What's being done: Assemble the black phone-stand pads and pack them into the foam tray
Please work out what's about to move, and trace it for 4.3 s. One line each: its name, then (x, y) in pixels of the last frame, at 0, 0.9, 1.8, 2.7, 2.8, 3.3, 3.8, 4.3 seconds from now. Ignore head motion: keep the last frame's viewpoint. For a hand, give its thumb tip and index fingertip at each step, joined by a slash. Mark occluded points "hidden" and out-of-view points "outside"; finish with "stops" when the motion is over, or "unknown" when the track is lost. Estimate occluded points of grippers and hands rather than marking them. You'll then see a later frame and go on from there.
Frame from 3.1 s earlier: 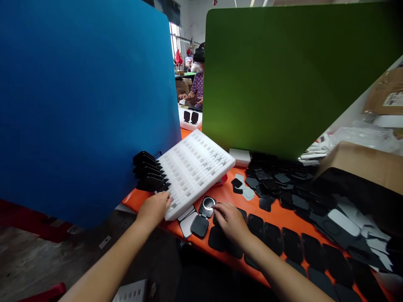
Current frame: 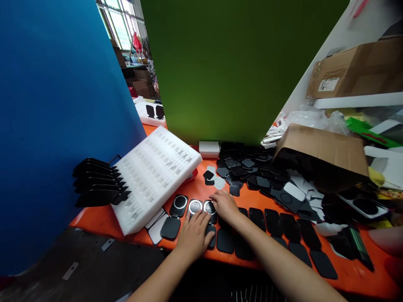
silver metal ring: hidden hidden (167, 232) (225, 210) stops
silver metal ring: hidden hidden hidden (217, 243) (221, 237) (239, 229) (240, 214) (240, 214)
left hand: (214, 232)/(213, 216) (121, 223)/(124, 222) (148, 252)/(153, 243) (216, 230)/(221, 231) (221, 224)/(225, 226) (233, 235)/(243, 231) (242, 233)/(246, 226) (229, 214)/(232, 206)
right hand: (213, 199)/(210, 198) (218, 209)/(215, 208) (170, 229)/(168, 241) (229, 205)/(230, 208) (229, 204)/(229, 207) (244, 219)/(242, 232) (244, 208)/(248, 214) (249, 203)/(246, 205)

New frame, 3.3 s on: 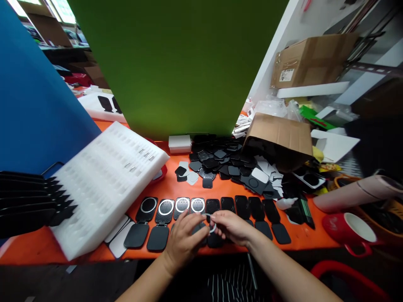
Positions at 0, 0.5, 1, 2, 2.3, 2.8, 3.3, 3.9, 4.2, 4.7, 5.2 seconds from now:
silver metal ring: (208, 223) (212, 207) stops
silver metal ring: hidden hidden hidden (166, 201) (215, 180) (228, 204) (236, 203) stops
silver metal ring: hidden hidden hidden hidden hidden (130, 164) (204, 214) (241, 203) stops
left hand: (201, 231)/(209, 226) (212, 226)/(216, 218) (196, 211)/(200, 202) (151, 214)/(161, 209) (128, 171)/(126, 167) (131, 167)/(128, 167) (199, 221)/(209, 214) (248, 231)/(249, 215) (249, 228)/(247, 214) (201, 194)/(201, 185) (144, 155)/(144, 156)
right hand: (211, 213)/(211, 226) (215, 200)/(219, 205) (217, 196)/(216, 198) (176, 196)/(173, 204) (220, 181)/(218, 186) (232, 198)/(231, 203) (235, 205)/(229, 213) (247, 194)/(241, 194) (244, 194)/(239, 194) (274, 190)/(269, 186) (244, 192)/(239, 189)

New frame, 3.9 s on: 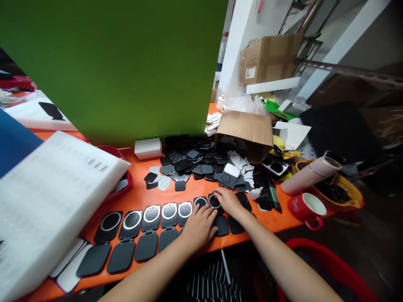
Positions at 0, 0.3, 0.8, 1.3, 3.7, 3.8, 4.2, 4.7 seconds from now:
silver metal ring: hidden hidden hidden hidden hidden hidden (238, 218) (241, 198)
left hand: (218, 229)/(219, 212) (219, 226)/(217, 212) (161, 202)/(162, 192) (90, 167)/(93, 168) unknown
right hand: (216, 192)/(212, 192) (215, 192)/(210, 192) (239, 184)/(236, 180) (209, 191)/(206, 188) (231, 193)/(230, 195) (229, 198)/(225, 204) (241, 211)/(238, 210) (247, 192)/(242, 192)

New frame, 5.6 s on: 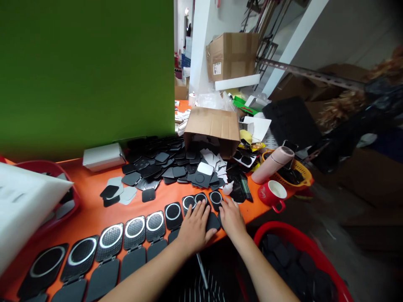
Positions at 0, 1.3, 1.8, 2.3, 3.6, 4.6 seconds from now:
black adhesive pad: (201, 178) (173, 221) (155, 254) (160, 249) (174, 216) (173, 216)
white backing paper: hidden (180, 202) (176, 209) (171, 216) (87, 184) (87, 184)
left hand: (216, 230)/(211, 207) (164, 210)/(170, 214) (153, 232)/(148, 249) unknown
right hand: (221, 206)/(218, 200) (179, 228)/(174, 216) (160, 245)/(154, 242) (161, 241)/(157, 239) (179, 214)/(180, 214) (178, 214)/(179, 214)

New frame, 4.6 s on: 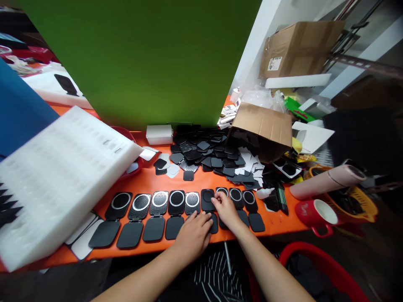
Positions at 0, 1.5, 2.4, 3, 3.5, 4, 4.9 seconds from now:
silver metal ring: hidden hidden (263, 118) (266, 126) stops
silver metal ring: hidden hidden (111, 126) (215, 151) (246, 122) (249, 125) (249, 125)
left hand: (210, 234)/(215, 222) (99, 148)/(106, 146) (94, 127)/(96, 129) (211, 156)/(212, 150) (91, 170)/(96, 159) (81, 145)/(89, 143) (79, 128)/(83, 131)
right hand: (214, 199)/(214, 199) (114, 152)/(112, 153) (261, 122)/(256, 119) (228, 147)/(219, 146) (242, 126)/(243, 120) (106, 142)/(107, 143) (201, 134)/(200, 139)

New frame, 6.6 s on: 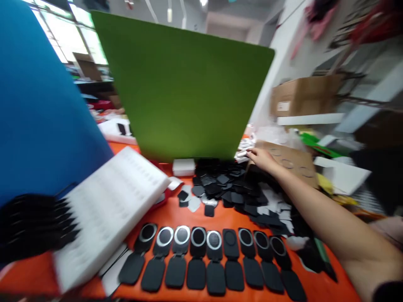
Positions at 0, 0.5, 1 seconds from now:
white foam tray with black stands: (110, 210) (111, 205) (139, 202)
right hand: (245, 154)/(244, 152) (137, 171)/(143, 179) (174, 187)/(173, 179)

